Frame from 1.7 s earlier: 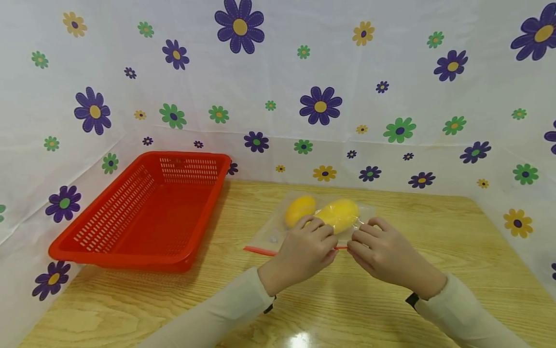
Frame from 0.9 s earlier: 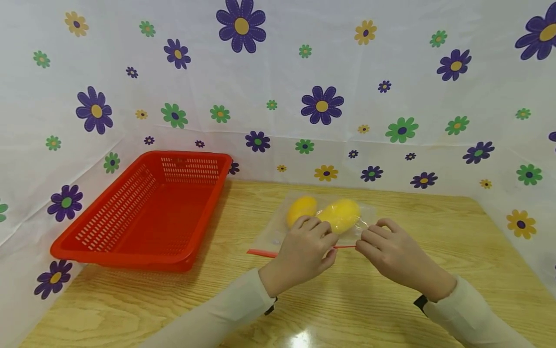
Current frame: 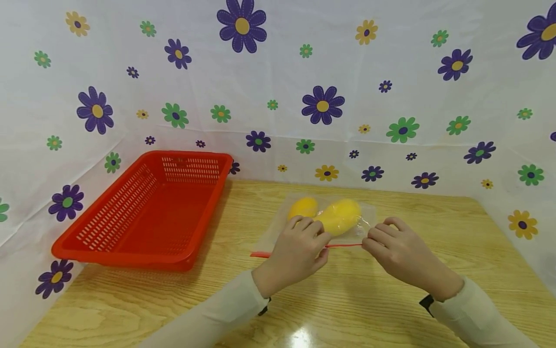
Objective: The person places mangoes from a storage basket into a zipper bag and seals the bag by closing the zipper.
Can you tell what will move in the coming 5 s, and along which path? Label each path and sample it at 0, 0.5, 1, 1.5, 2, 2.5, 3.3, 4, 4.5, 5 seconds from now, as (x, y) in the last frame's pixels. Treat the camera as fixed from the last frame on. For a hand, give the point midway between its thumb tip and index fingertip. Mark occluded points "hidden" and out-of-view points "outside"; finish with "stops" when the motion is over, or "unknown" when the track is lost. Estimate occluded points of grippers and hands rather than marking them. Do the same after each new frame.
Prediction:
left hand: (312, 240) (310, 239) (307, 239) (305, 239) (306, 239) (308, 239) (305, 240) (301, 240) (299, 240) (296, 239)

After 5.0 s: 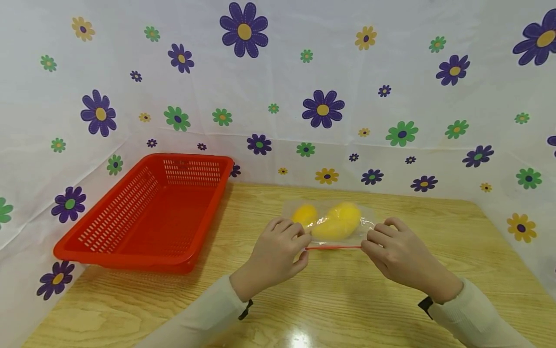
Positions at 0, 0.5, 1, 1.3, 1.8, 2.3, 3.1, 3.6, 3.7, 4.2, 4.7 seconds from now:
left hand: (297, 241) (295, 239) (292, 239) (289, 242) (285, 242) (281, 241) (277, 241) (275, 242) (274, 242) (272, 242) (270, 242)

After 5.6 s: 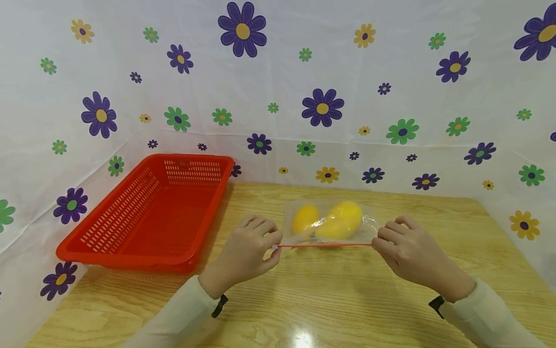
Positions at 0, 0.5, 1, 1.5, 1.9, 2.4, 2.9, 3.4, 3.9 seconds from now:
clear zipper bag with two mangoes: (328, 224) (329, 226) (331, 230) (334, 231) (336, 234) (338, 237) (342, 238) (346, 240) (348, 240)
left hand: (270, 241) (272, 244) (278, 261) (285, 266) (289, 274) (292, 264) (287, 240) (282, 233) (285, 231)
right hand: (360, 241) (360, 245) (367, 252) (372, 251) (374, 254) (382, 249) (389, 238) (391, 236) (395, 239)

